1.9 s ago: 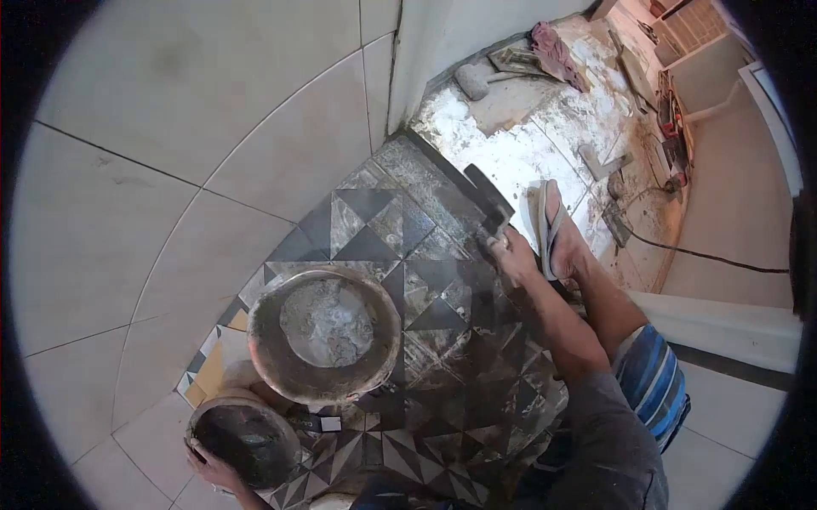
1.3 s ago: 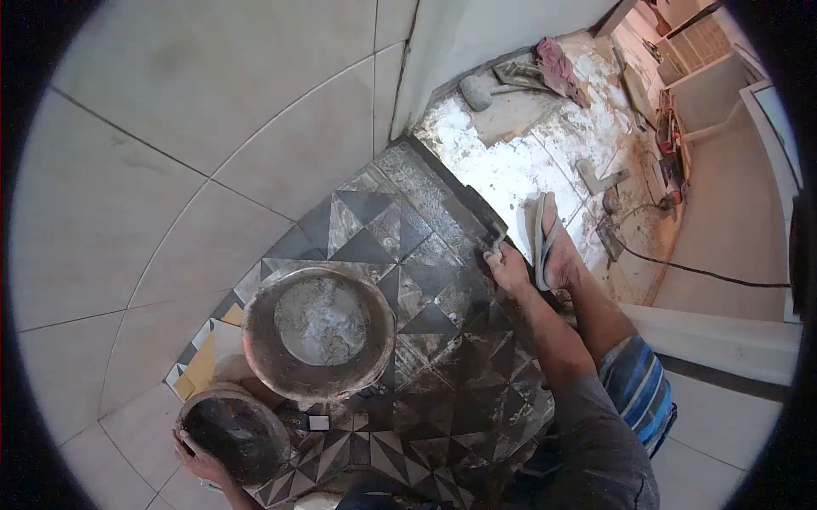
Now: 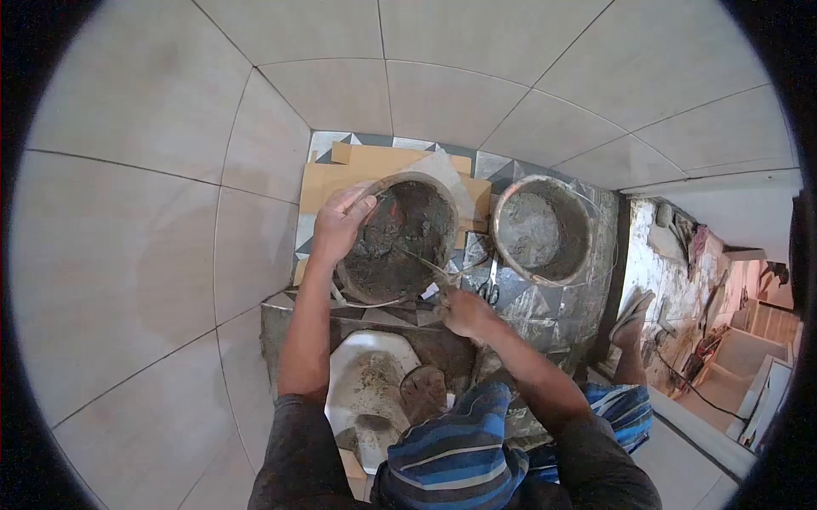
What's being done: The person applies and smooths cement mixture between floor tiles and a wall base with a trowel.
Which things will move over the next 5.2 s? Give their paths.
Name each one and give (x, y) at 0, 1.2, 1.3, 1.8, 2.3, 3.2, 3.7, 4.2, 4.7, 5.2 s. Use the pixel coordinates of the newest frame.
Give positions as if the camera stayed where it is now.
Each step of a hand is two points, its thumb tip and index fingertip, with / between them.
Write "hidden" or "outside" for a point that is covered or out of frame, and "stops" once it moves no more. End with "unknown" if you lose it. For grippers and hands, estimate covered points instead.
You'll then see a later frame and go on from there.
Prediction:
metal trowel: (431, 266) (421, 213) (420, 215) (485, 234) (634, 231) (627, 234) (619, 224) (622, 226) (632, 231) (622, 227)
bucket of dark wet mortar: (396, 240) (411, 233) (413, 232) (413, 233) (438, 237) (482, 245) (485, 248) stops
left hand: (372, 201)/(369, 190) (397, 201)/(393, 188) (397, 199)/(393, 188) (371, 190)/(366, 190) (408, 198)/(401, 197) (472, 223)/(455, 215) (480, 221)/(458, 223) (491, 223)/(471, 218) (483, 225)/(465, 215) (484, 225)/(464, 216)
right hand: (439, 310)/(449, 300) (431, 250)/(438, 234) (435, 255)/(442, 239) (502, 278)/(512, 264) (623, 255)/(626, 258) (617, 249)/(617, 253) (606, 236)/(609, 239) (610, 237)/(611, 241) (621, 243)/(623, 245) (611, 240)/(613, 243)

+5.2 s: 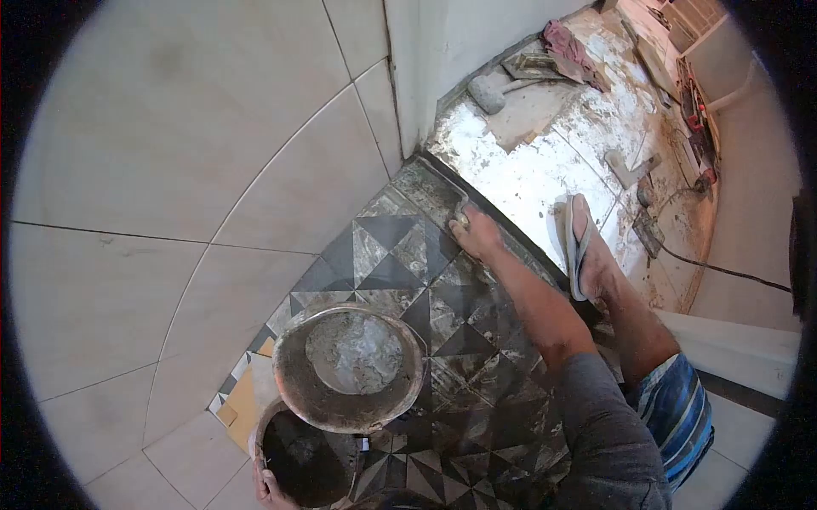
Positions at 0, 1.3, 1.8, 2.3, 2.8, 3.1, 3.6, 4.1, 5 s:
metal trowel: (451, 187) (450, 186) (452, 185) (464, 186) (459, 193) (474, 192) (446, 184) (470, 181) (489, 193)
right hand: (453, 225)/(464, 214) (452, 217)/(465, 210) (450, 222)/(461, 213) (468, 233)/(476, 224) (461, 235)/(473, 225) (476, 234)/(487, 227) (448, 221)/(462, 214) (468, 228)/(478, 219) (489, 240)/(497, 237)

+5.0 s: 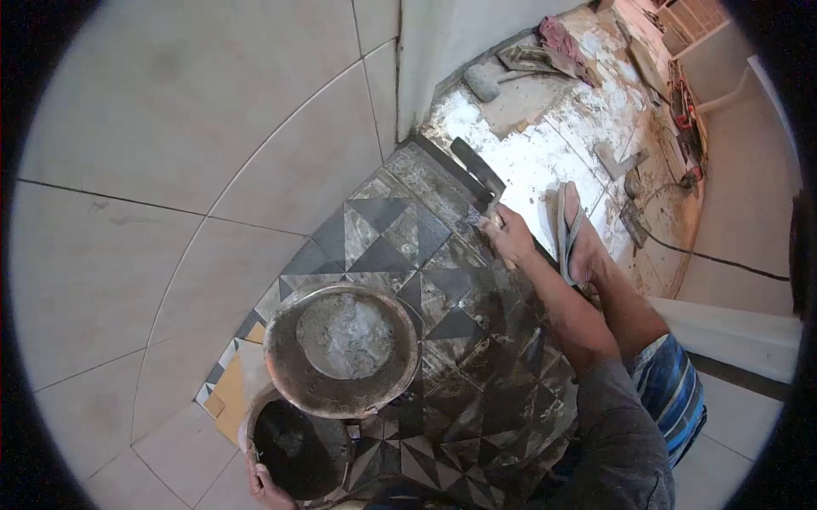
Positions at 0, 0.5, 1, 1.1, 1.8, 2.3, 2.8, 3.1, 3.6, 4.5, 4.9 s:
metal trowel: (483, 177) (458, 176) (511, 262) (489, 243) (491, 202) (456, 183) (550, 291) (511, 325) (299, 462) (270, 458) (257, 459)
bucket of dark wet mortar: (297, 445) (300, 444) (292, 451) (291, 451) (285, 450) (295, 451) (287, 454) (271, 473) (250, 490) stops
left hand: (259, 464)/(255, 452) (262, 462)/(257, 449) (254, 470)/(251, 455) (254, 470)/(250, 455) (247, 470)/(243, 454) (255, 466)/(251, 455) (245, 472)/(244, 457) (233, 481)/(227, 465) (223, 484)/(214, 471) (229, 489)/(224, 475) (235, 493)/(228, 478)
right hand: (482, 222)/(490, 220) (458, 213)/(469, 208) (520, 288)/(524, 282) (496, 268)/(505, 263) (487, 239)/(499, 240) (448, 213)/(461, 212) (540, 321)/(550, 326) (487, 365)/(500, 366) (342, 487)/(333, 470) (290, 463)/(293, 453) (283, 469)/(275, 456)

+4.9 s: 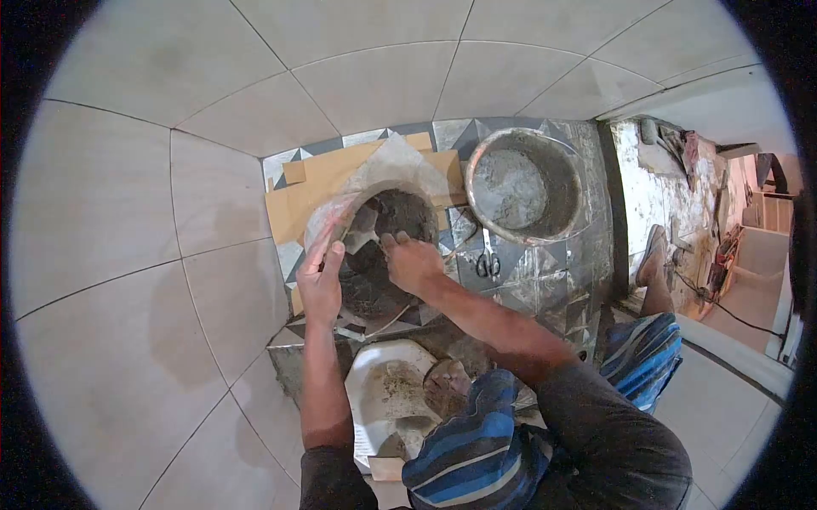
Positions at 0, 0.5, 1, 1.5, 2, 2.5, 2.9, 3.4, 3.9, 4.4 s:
metal trowel: (364, 233) (454, 251) (622, 246) (617, 234) (632, 220) (639, 229) (625, 223) (619, 176) (623, 225) (623, 201)
bucket of dark wet mortar: (378, 252) (377, 243) (379, 245) (391, 243) (383, 246) (376, 251) (384, 247) (373, 252) stops
left hand: (340, 244)/(335, 224) (315, 237)/(313, 233) (317, 238)/(314, 234) (333, 235)/(331, 233) (326, 240)/(321, 236) (313, 257)/(308, 248) (322, 247)/(322, 239) (307, 257)/(304, 248) (311, 258)/(308, 253) (316, 256)/(312, 251)
right hand: (394, 258)/(390, 241) (482, 288)/(488, 268) (606, 275)/(615, 270) (606, 251)/(609, 253) (632, 231)/(633, 241) (642, 248)/(643, 250) (630, 242)/(634, 246) (624, 183)/(627, 194) (631, 250)/(636, 251) (626, 218)/(628, 219)

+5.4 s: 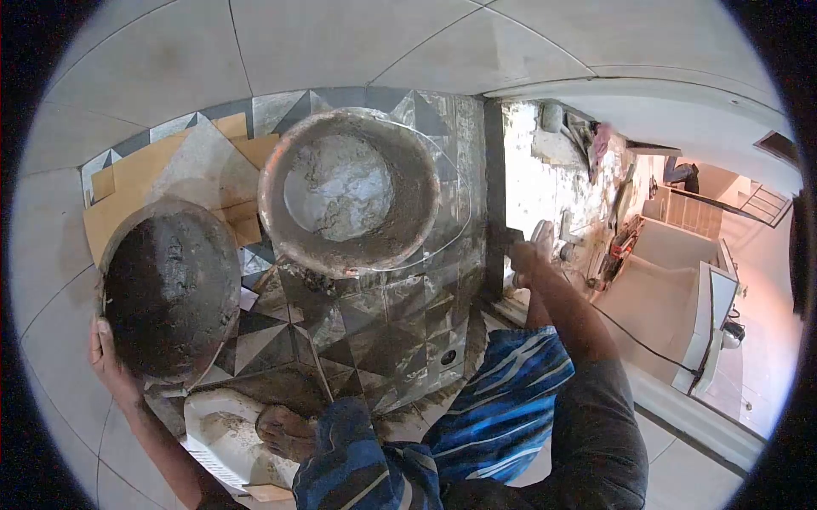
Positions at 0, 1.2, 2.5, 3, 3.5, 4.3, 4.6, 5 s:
metal trowel: (508, 238) (518, 219) (498, 224) (486, 231) (495, 229) (500, 211) (503, 211) (497, 219)
bucket of dark wet mortar: (170, 295) (161, 285) (187, 288) (182, 281) (167, 277) stops
left hand: (99, 324)/(106, 309) (83, 299)/(92, 290) (112, 302)/(119, 286) (114, 301)/(119, 291) (100, 294)/(107, 293) (103, 299)/(113, 296) (109, 299)/(116, 291) (107, 309)/(111, 290)
right hand: (518, 265)/(522, 264) (515, 246)/(520, 250) (495, 246)/(501, 252) (476, 250)/(480, 257) (484, 251)/(488, 256) (487, 235)/(491, 238) (492, 230)/(495, 237) (487, 242)/(492, 247)

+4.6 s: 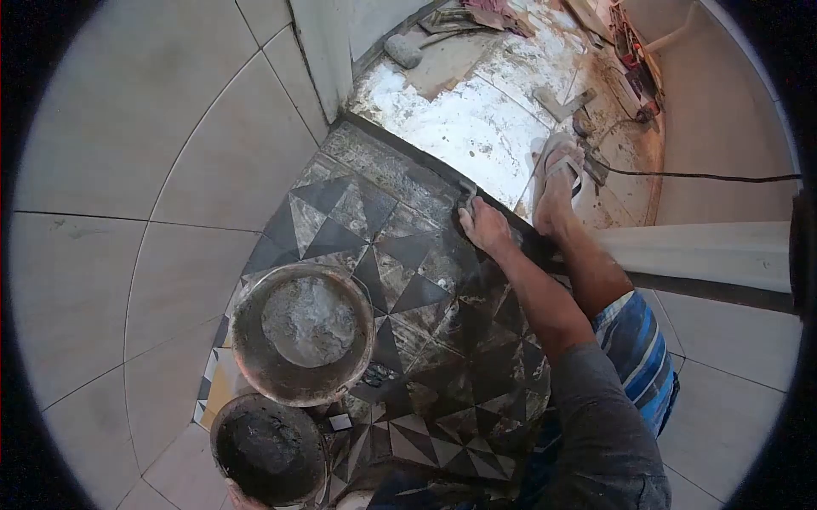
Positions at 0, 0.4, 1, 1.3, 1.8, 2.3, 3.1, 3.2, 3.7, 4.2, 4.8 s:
metal trowel: (456, 182) (457, 198) (467, 199) (472, 194) (433, 177) (453, 168) (437, 151) (429, 162) (429, 155) (441, 175) (401, 168)
right hand: (463, 213)/(477, 210) (469, 228)/(482, 225) (475, 229)/(487, 225) (479, 227)/(494, 227) (441, 207)/(455, 202) (458, 209)/(470, 204) (445, 192)/(458, 184) (439, 196)/(450, 187) (435, 192)/(447, 187) (446, 205)/(458, 199) (407, 195)/(417, 184)

